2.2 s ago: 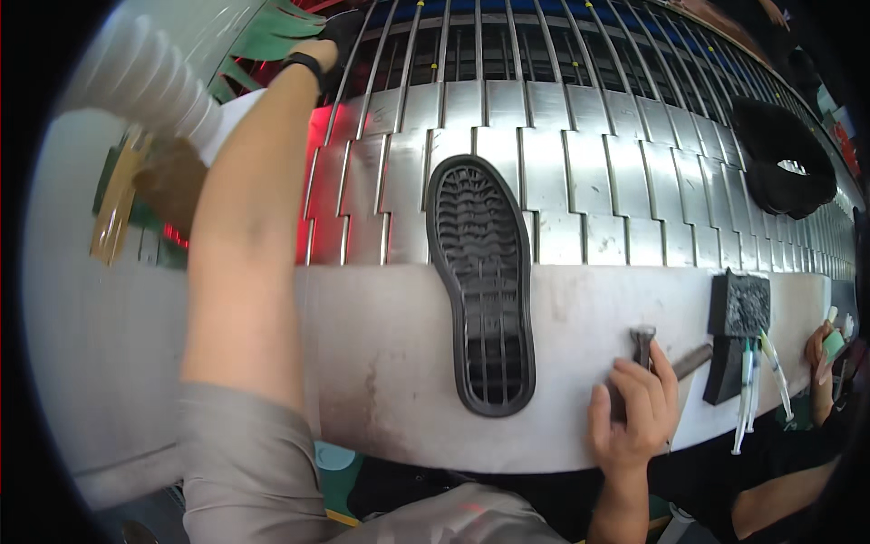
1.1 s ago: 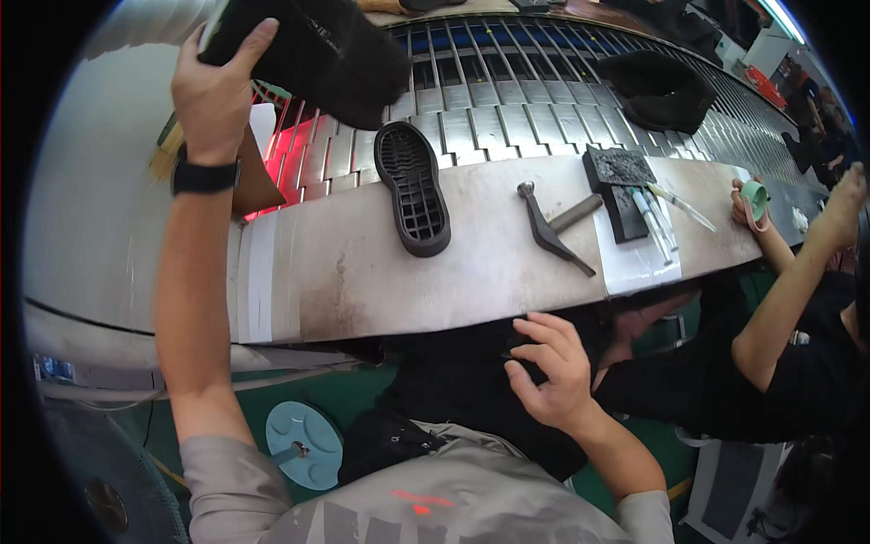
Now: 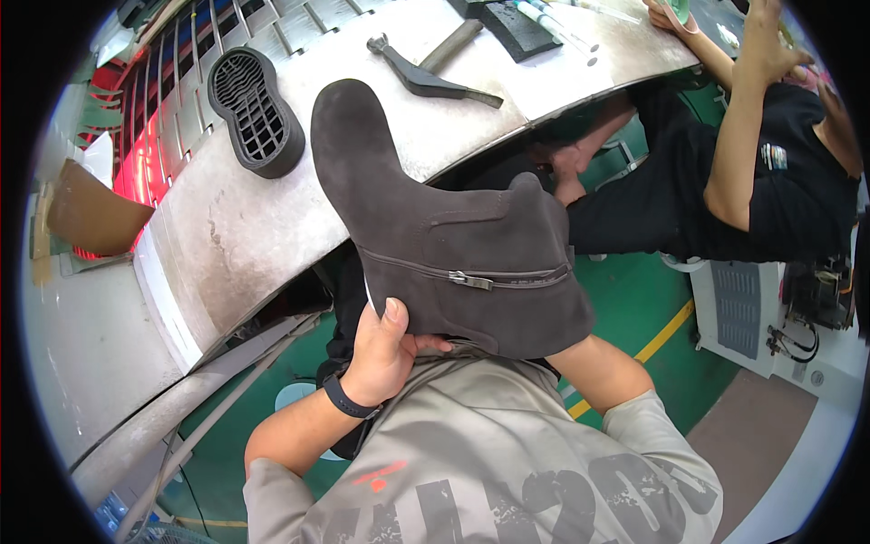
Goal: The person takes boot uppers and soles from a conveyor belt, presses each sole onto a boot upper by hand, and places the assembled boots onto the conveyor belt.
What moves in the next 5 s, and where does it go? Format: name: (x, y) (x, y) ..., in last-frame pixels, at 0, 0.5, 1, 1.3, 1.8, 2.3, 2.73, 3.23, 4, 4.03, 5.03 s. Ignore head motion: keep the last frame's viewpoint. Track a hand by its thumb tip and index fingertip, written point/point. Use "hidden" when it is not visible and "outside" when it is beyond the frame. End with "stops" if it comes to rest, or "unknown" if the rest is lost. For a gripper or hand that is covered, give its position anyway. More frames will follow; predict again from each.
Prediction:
dark suede boot upper with zipper: (442, 245) (478, 244) (490, 259) (496, 249) (495, 249) (490, 249) (492, 252) stops
black rubber boot sole: (256, 112) (256, 112) (279, 114) (263, 224) (310, 286) (234, 289) (241, 215) (228, 221) (124, 232) (134, 239) (209, 236)
left hand: (392, 290)/(423, 263) (349, 262)/(327, 245) (204, 60)/(218, 59) (164, 190)/(202, 147) (187, 292)/(276, 205) (105, 316)/(167, 205) (310, 273)/(294, 242) (306, 275)/(269, 239) (84, 222)/(85, 245) (94, 226)/(96, 246) (192, 200)/(189, 239)
right hand: (515, 238)/(477, 218) (442, 253)/(401, 255) (493, 226)/(460, 250) (493, 214)/(450, 241) (493, 220)/(452, 244) (465, 232)/(448, 236) (488, 217)/(452, 237) (487, 221)/(448, 247) (489, 220)/(449, 253) stops

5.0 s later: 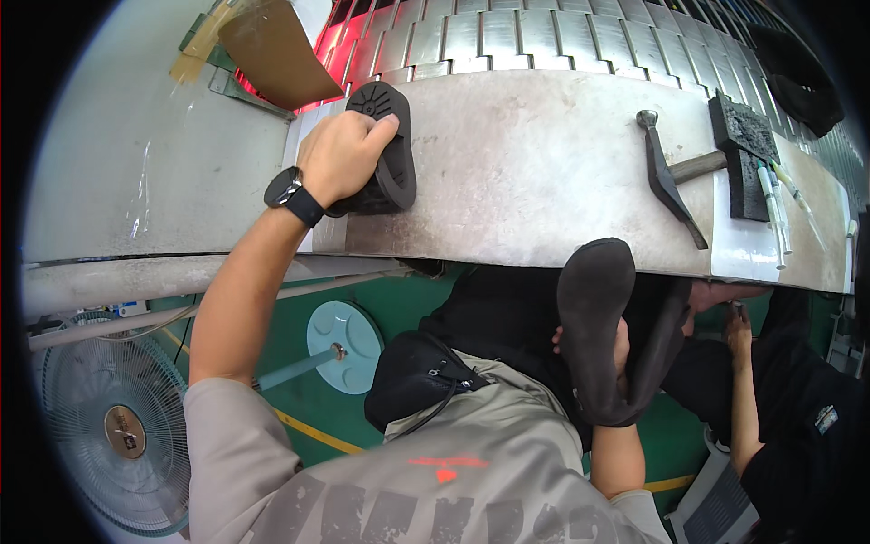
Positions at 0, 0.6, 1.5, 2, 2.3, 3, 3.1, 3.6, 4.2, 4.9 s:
dark suede boot upper with zipper: (601, 340) (603, 343) (605, 334) (604, 331) (604, 335) (605, 338) (602, 339) (583, 345) (590, 342) (537, 376)
black rubber boot sole: (383, 156) (381, 156) (384, 150) (396, 167) (367, 177) (447, 280) (447, 271) (445, 271) (479, 276) (452, 269)
left hand: (393, 119)/(364, 148) (396, 90)/(376, 64) (392, 179)/(369, 116) (363, 249)/(381, 213) (220, 85)/(279, 59) (342, 208)/(472, 212) (326, 211)/(465, 206) (319, 221)/(443, 209) (371, 180)/(493, 203) (380, 200)/(530, 220)
right hand: (617, 308)/(568, 315) (616, 310)/(572, 313) (595, 310)/(582, 300) (587, 310)/(584, 294) (596, 311)/(589, 297) (589, 309)/(582, 302) (590, 309)/(578, 305) (610, 329)/(593, 321) (624, 325)/(591, 312) (579, 343)/(516, 326)

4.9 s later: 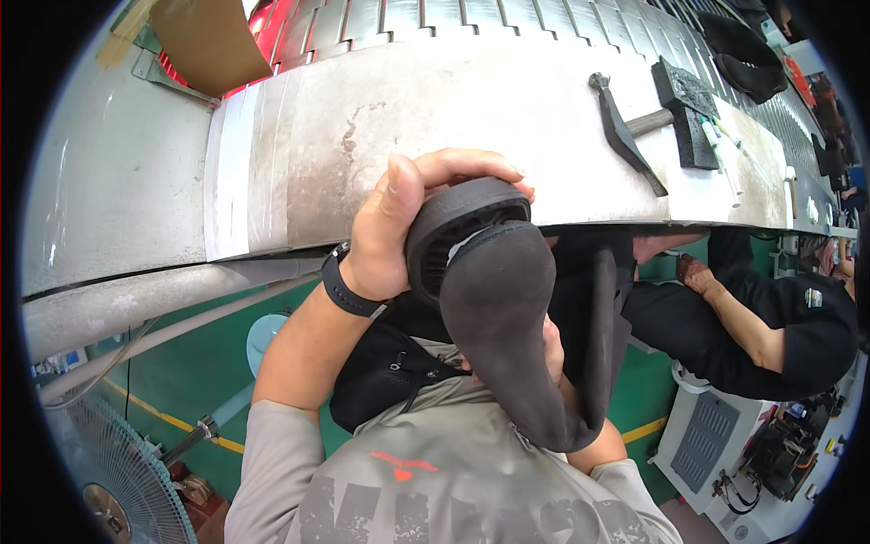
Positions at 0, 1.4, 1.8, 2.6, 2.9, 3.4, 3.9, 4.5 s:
dark suede boot upper with zipper: (517, 347) (512, 349) (515, 346) (523, 332) (529, 329) (573, 318) (582, 318) (585, 319)
black rubber boot sole: (442, 234) (462, 234) (466, 230) (481, 223) (458, 282) (515, 221) (549, 236) (554, 240)
left hand: (356, 155)/(513, 175) (365, 175)/(526, 202) (400, 161)/(532, 204) (505, 169)/(545, 185) (553, 182)/(557, 187) (530, 235)/(539, 167) (522, 279)/(525, 217) (526, 275)/(535, 227)
right hand: (554, 304)/(482, 300) (540, 305)/(486, 294) (540, 302)/(487, 294) (545, 298)/(515, 276) (533, 302)/(514, 275) (543, 312)/(508, 293) (544, 306)/(507, 298) (562, 301)/(505, 297)

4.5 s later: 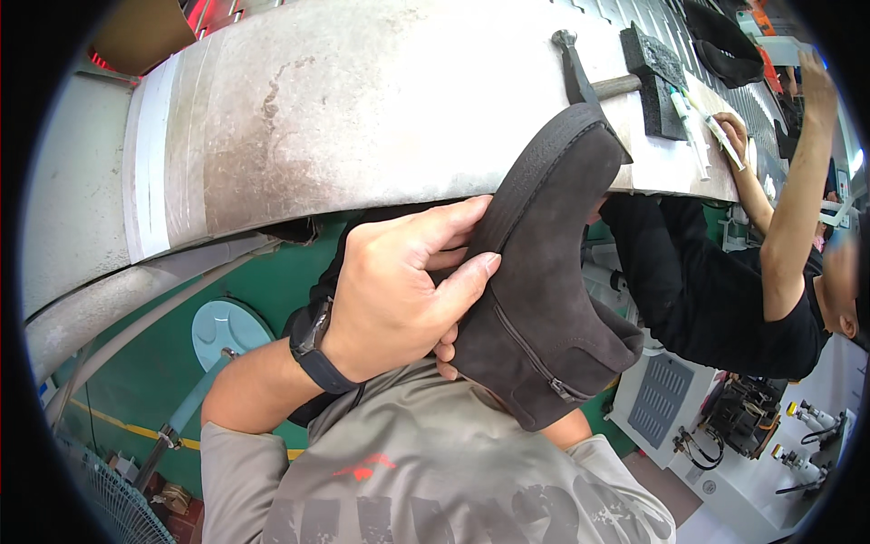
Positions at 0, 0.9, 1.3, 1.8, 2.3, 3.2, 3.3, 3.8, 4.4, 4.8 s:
dark suede boot upper with zipper: (544, 299) (515, 303) (525, 267) (508, 67) (540, 32) (502, 11) (500, 11) (479, 8) (404, 73) (396, 76)
black rubber boot sole: (506, 211) (522, 127) (578, 69) (641, 23) (658, 25) outside outside outside outside outside
left hand: (475, 252)/(484, 195) (566, 286)/outside (596, 260)/outside (547, 95)/outside (547, 80)/outside (521, 60)/outside (517, 59)/outside (515, 48)/outside (478, 30)/outside (464, 34)/outside
right hand: (517, 279)/(451, 275) (538, 259)/(474, 241) (513, 239)/(475, 217) (631, 128)/(654, 102) outside outside outside outside outside outside

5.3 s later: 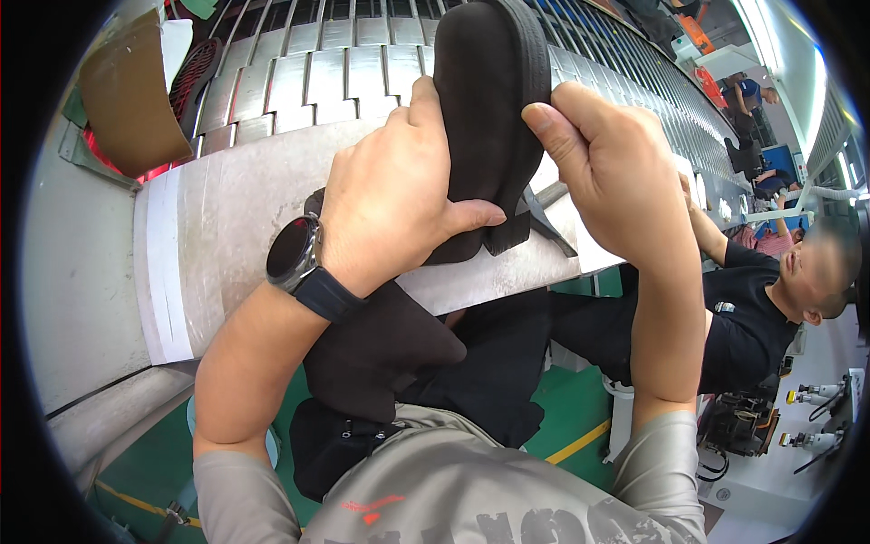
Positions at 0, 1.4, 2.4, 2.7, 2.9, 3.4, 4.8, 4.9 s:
dark suede boot upper with zipper: (455, 190) (471, 185) (510, 228) (517, 261) (435, 358) (359, 248) (431, 244) (429, 244)
black rubber boot sole: (530, 122) (550, 139) (619, 159) (645, 232) (553, 309) (493, 208) (524, 214) (523, 213)
left hand: (470, 204)/(434, 86) (473, 215)/(424, 90) (489, 258)/(461, 119) (493, 321)/(485, 194) (370, 278)/(357, 203) (434, 189)/(351, 73) (468, 192)/(466, 56) (466, 191)/(462, 53)
right hand: (523, 114)/(566, 133) (515, 53)/(583, 99) (623, 23)/(613, 127) (527, 292)/(603, 178) (529, 450)/(663, 356) (495, 294)/(475, 249) (599, 70)/(553, 53) (599, 75)/(557, 57)

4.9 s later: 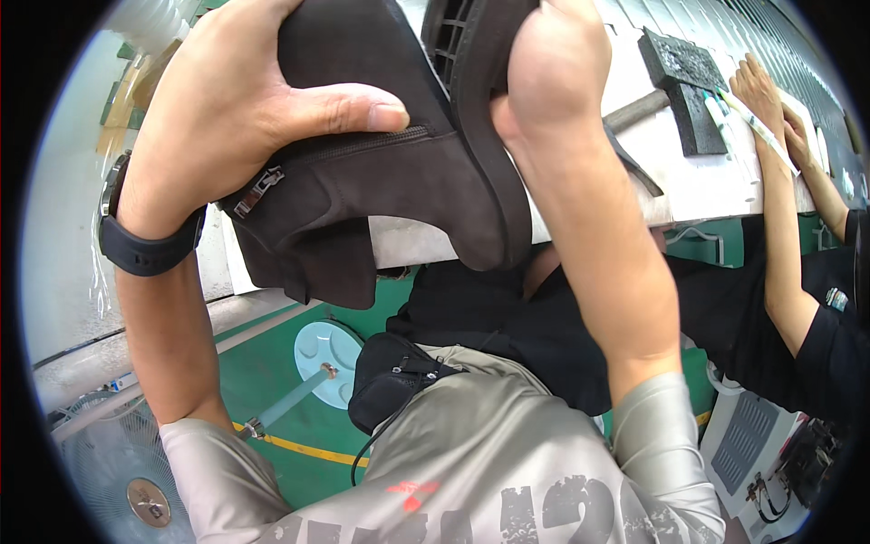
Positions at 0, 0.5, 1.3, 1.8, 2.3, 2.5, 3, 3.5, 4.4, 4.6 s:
dark suede boot upper with zipper: (356, 166) (348, 168) (393, 134) (416, 307) (363, 385) (366, 383) (312, 339) (341, 188) (383, 211) (381, 207)
black rubber boot sole: (483, 120) (465, 99) (504, 102) (603, 296) (509, 390) (461, 384) (475, 393) (472, 165) (515, 144) (514, 137)
left hand: (374, 109)/outside (378, 121)/outside (410, 199)/outside (387, 380)/(379, 199) (425, 418)/(349, 306) (416, 407)/(341, 307) (364, 384)/(356, 323) (384, 241)/(387, 162) (465, 190)/(429, 118) (470, 193)/(434, 118)
right hand: outside outside outside (683, 483)/(567, 34) (604, 472)/(490, 368) (537, 517)/(460, 387) (574, 531)/(503, 429) (475, 271)/(502, 137) (547, 192)/(548, 161) (536, 193)/(547, 163)

